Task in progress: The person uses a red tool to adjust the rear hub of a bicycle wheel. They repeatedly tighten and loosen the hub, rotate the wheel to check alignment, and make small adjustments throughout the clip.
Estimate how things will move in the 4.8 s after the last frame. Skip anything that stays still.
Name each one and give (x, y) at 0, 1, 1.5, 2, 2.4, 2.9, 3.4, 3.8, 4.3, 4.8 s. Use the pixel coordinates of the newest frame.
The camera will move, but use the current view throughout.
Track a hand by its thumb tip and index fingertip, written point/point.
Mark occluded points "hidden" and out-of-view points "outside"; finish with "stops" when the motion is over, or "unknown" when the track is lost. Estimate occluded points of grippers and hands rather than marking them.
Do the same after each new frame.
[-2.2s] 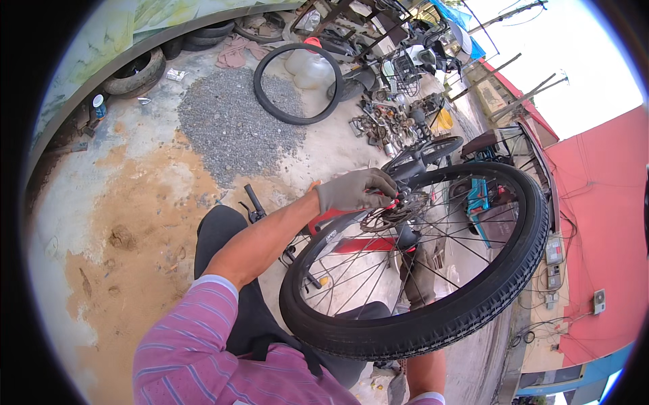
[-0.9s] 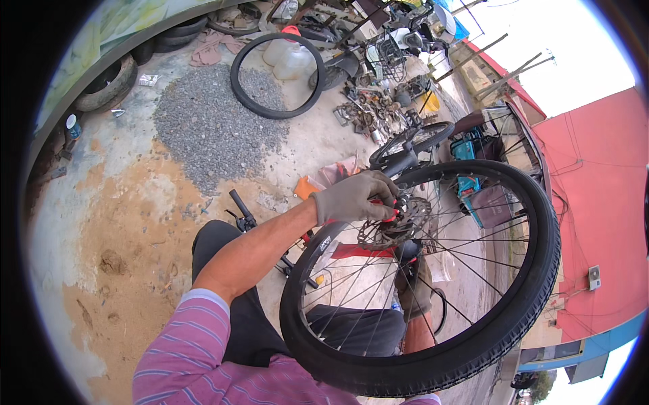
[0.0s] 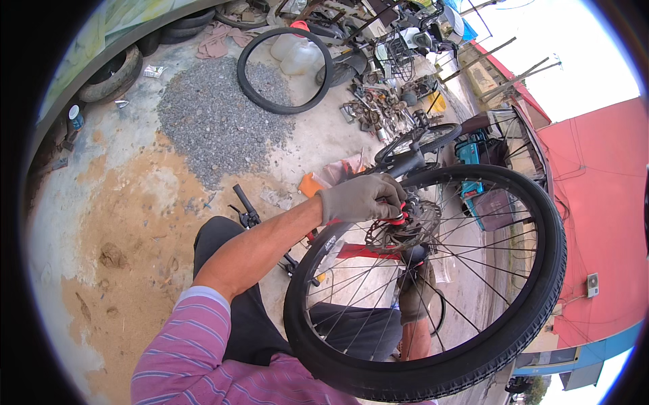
left hand: (397, 215)/(393, 212) (395, 219)/(391, 211) (399, 213)/(386, 202) (395, 212)/(387, 205) (391, 214)/(388, 206) (388, 211)/(386, 202) (388, 180)/(393, 166) (381, 207)/(388, 194) (387, 213)/(392, 202) (387, 203)/(389, 194)
right hand: (425, 262)/(418, 259) (418, 261)/(414, 258) (420, 257)/(415, 261) (412, 262)/(408, 258) (406, 263)/(407, 250) (419, 254)/(409, 260) (409, 270)/(392, 276) (391, 283)/(379, 291) (382, 284)/(372, 287) (374, 283)/(364, 286)

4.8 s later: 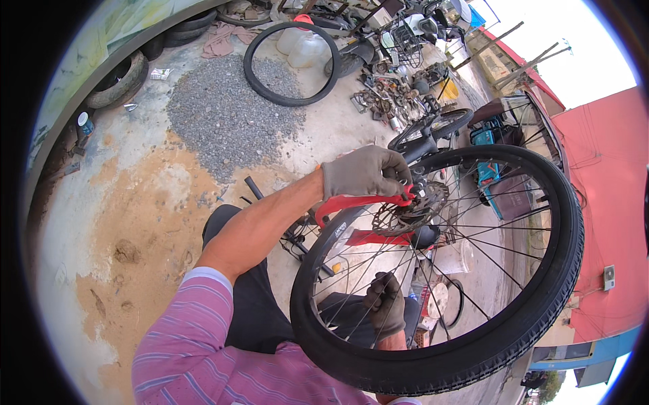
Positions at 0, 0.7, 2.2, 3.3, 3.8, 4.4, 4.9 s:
left hand: (401, 192)/(402, 183) (278, 289)/(279, 287) (271, 289)/(274, 281) (290, 288)/(288, 281) (349, 217)/(348, 218) (382, 184)/(384, 181) (396, 187)/(397, 184)
right hand: (391, 275)/(380, 279) (299, 283)/(290, 280) (283, 272)/(265, 274) (312, 289)/(303, 293) (391, 266)/(373, 267) (398, 241)/(384, 247) (408, 239)/(394, 246)

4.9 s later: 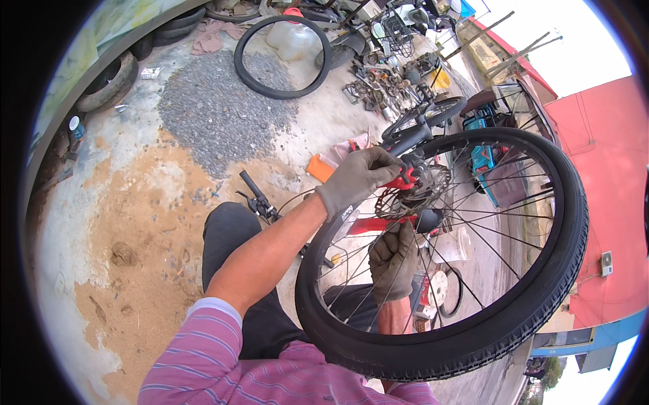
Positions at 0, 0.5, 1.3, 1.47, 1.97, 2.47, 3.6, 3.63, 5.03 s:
black bicycle wheel with brake disc: (438, 238) (456, 239) (471, 240) (471, 238) (472, 236) (473, 237) (469, 235) stops
left hand: (396, 172)/(396, 170) (404, 174)/(404, 172) (419, 192)/(421, 176) (418, 188)/(422, 170) (420, 191)/(422, 181) (416, 192)/(423, 180) (414, 191)/(424, 178) (415, 192)/(424, 179) (395, 158)/(396, 155)
right hand: (410, 224)/(396, 231) (436, 222)/(425, 227) (437, 232)/(423, 229) (435, 232)/(419, 228) (431, 232)/(416, 233) (431, 233)/(416, 235) (425, 230)/(413, 229) (424, 230)/(412, 228) (432, 231)/(422, 226)

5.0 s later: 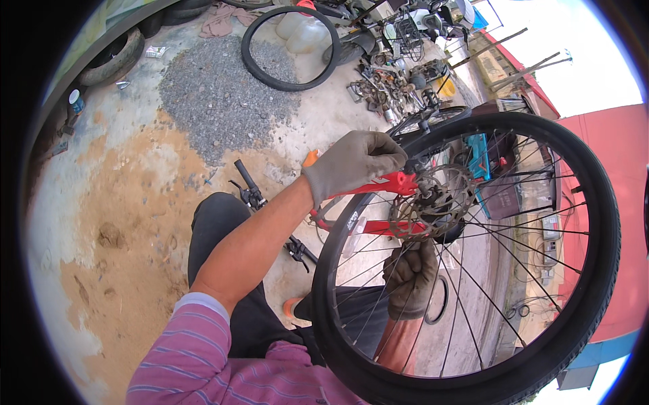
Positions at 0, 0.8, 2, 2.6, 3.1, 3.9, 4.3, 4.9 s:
black bicycle wheel with brake disc: (462, 249) (464, 258) (454, 256) (453, 252) (451, 251) (449, 251) (445, 250) (431, 230)
left hand: (399, 162)/(400, 159) (394, 177)/(395, 171) (398, 190)/(396, 170) (416, 175)/(394, 175) (414, 176)/(395, 177) (414, 175)/(395, 176) (415, 179)/(397, 175) (399, 169)/(388, 163)
right hand: (429, 240)/(419, 234) (430, 254)/(417, 251) (424, 239)/(412, 232) (416, 233)/(406, 244) (418, 233)/(407, 247) (419, 231)/(413, 243) (413, 233)/(404, 245) (396, 225)/(378, 231)

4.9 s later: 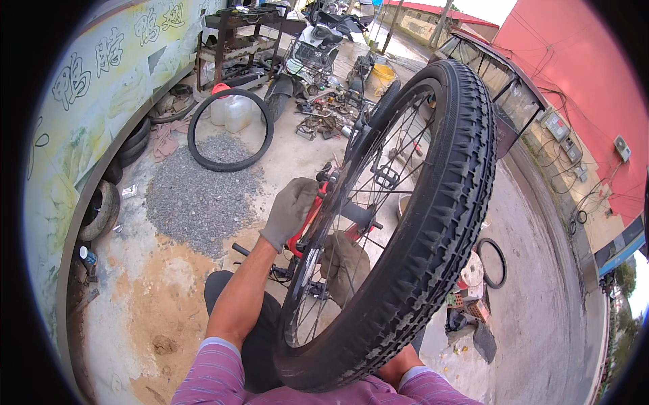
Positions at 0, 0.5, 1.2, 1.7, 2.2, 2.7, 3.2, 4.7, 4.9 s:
black bicycle wheel with brake disc: (377, 218) (309, 195) (288, 184) (276, 189) (279, 195) (283, 196) (323, 206) (397, 234) (401, 237)
left hand: (315, 187)/(315, 186) (285, 186)/(296, 177) (295, 198)/(295, 183) (284, 193)/(291, 181) (286, 194)/(293, 187) (287, 189)/(294, 188) (300, 192)/(306, 190) (309, 204)/(317, 194) (309, 205)/(316, 193)
right hand: (341, 233)/(329, 245) (323, 233)/(308, 243) (313, 241)/(307, 235) (319, 236)/(305, 237) (319, 238)/(311, 243) (316, 240)/(314, 250) (325, 234)/(319, 247) (365, 240)/(348, 243) (369, 242)/(348, 241)

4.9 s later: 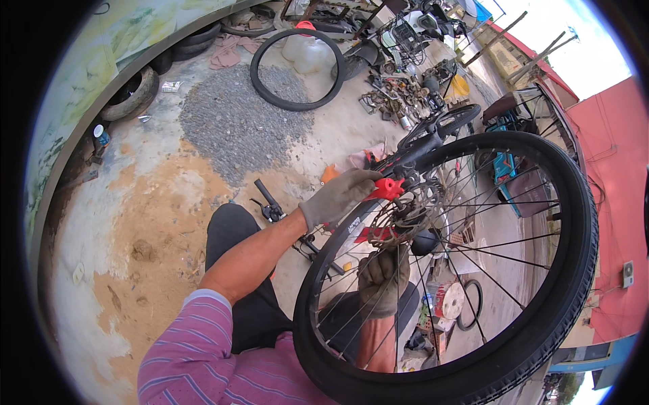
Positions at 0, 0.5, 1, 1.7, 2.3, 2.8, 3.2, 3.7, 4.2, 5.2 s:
left hand: (372, 187)/(378, 176) (375, 186)/(378, 177) (373, 186)/(376, 176) (367, 184)/(370, 177) (374, 187)/(375, 177) (375, 187)/(374, 177) (378, 187)/(376, 180) (377, 190)/(376, 179) (377, 189)/(376, 179) (356, 189)/(359, 174)
right hand: (409, 248)/(393, 239) (409, 250)/(392, 239) (406, 248)/(392, 247) (390, 249)/(378, 259) (400, 252)/(384, 247) (402, 250)/(390, 248) (402, 245)/(392, 246) (406, 240)/(398, 238) (405, 245)/(399, 241) (408, 255)/(400, 257)

